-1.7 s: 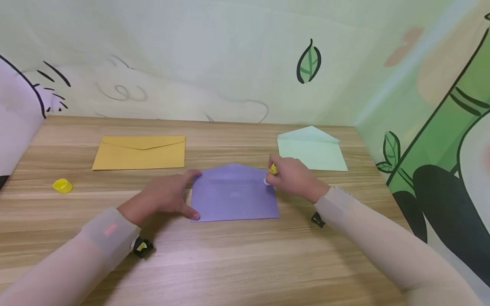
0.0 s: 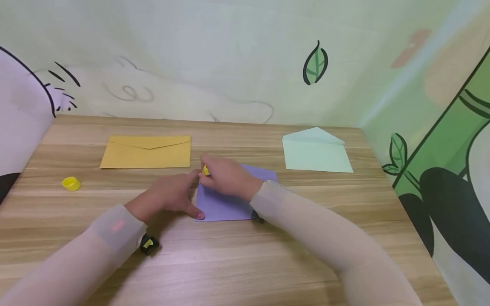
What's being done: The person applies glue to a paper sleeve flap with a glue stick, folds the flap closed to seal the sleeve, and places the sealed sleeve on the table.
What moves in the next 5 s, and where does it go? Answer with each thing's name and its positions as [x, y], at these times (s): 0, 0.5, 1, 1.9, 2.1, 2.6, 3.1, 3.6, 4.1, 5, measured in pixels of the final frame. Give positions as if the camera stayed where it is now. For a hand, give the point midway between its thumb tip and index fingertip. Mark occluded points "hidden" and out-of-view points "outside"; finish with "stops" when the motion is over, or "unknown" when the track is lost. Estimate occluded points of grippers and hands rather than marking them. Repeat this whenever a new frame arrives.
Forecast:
yellow glue stick: [205, 173] [223, 173] [257, 174] [282, 173] [286, 172] [286, 174] [294, 167] [296, 166] [293, 169] [297, 164]
left hand: [204, 192] [206, 190] [207, 190] [207, 191] [207, 191] [206, 188] [205, 193] [206, 195] [208, 186] [225, 190]
right hand: [203, 172] [220, 172] [253, 173] [276, 172] [280, 171] [279, 172] [287, 164] [290, 161] [286, 164] [290, 160]

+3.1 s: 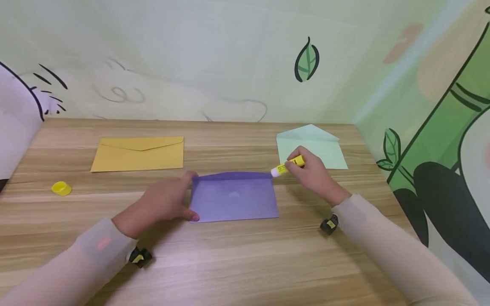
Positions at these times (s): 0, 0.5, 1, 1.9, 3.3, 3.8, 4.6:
left hand: [199, 193] [200, 196] [202, 187] [219, 191] [237, 188] [249, 184] [254, 185]

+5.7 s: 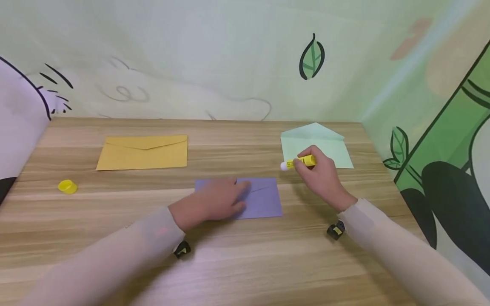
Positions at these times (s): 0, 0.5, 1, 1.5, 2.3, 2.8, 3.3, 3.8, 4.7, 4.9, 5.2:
yellow glue stick: [299, 163] [297, 165] [298, 166] [299, 166] [300, 166] [302, 167] [310, 168] [319, 169] stops
purple envelope: [238, 198] [237, 200] [236, 184] [233, 167] [231, 153] stops
mint green envelope: [316, 148] [316, 148] [316, 148] [316, 148] [316, 148] [316, 148] [316, 148] [316, 148] [316, 159] [317, 166] [319, 178]
left hand: [245, 191] [218, 199] [218, 183] [216, 166] [216, 155] [214, 155] [239, 160] [277, 167] [281, 183] [280, 191] [277, 202]
right hand: [290, 159] [289, 161] [289, 162] [290, 161] [291, 162] [293, 162] [301, 163] [310, 164] stops

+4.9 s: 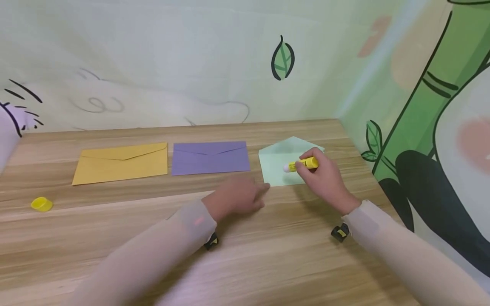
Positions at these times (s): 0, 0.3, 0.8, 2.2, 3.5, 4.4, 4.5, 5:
yellow glue stick: [301, 165] [300, 165] [296, 164] [285, 168] [202, 192] [194, 193] [196, 193] [214, 189]
mint green envelope: [296, 164] [297, 175] [292, 196] [260, 215] [232, 212] stops
left hand: [262, 191] [259, 203] [252, 226] [222, 209] [195, 207] stops
right hand: [292, 162] [290, 162] [287, 161] [276, 164] [198, 190] [191, 191] [193, 191] [211, 188]

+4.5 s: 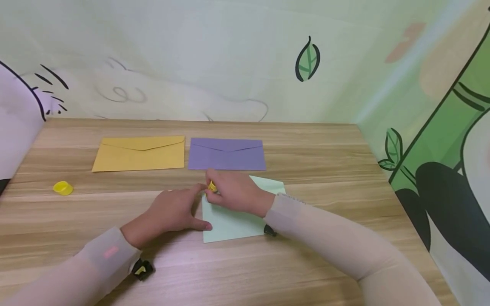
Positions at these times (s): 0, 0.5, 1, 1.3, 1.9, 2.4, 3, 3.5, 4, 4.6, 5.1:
yellow glue stick: [212, 189] [230, 187] [256, 185] [266, 184] [284, 183] [285, 183] [251, 187] [230, 189] [214, 188] [216, 188] [242, 188]
right hand: [210, 187] [227, 185] [251, 183] [260, 182] [277, 181] [278, 181] [246, 183] [226, 185] [210, 187] [214, 186] [238, 185]

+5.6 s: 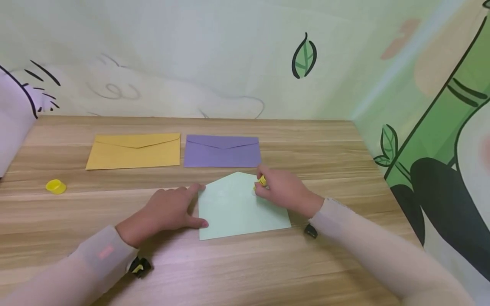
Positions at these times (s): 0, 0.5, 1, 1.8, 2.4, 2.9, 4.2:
yellow glue stick: [261, 183] [277, 181] [284, 179] [287, 169] [288, 170] stops
mint green envelope: [243, 207] [243, 207] [243, 207] [234, 206] [229, 206] stops
left hand: [206, 201] [206, 201] [206, 199] [198, 197] [193, 197] [193, 201] [214, 198]
right hand: [255, 181] [270, 179] [276, 178] [282, 164] stops

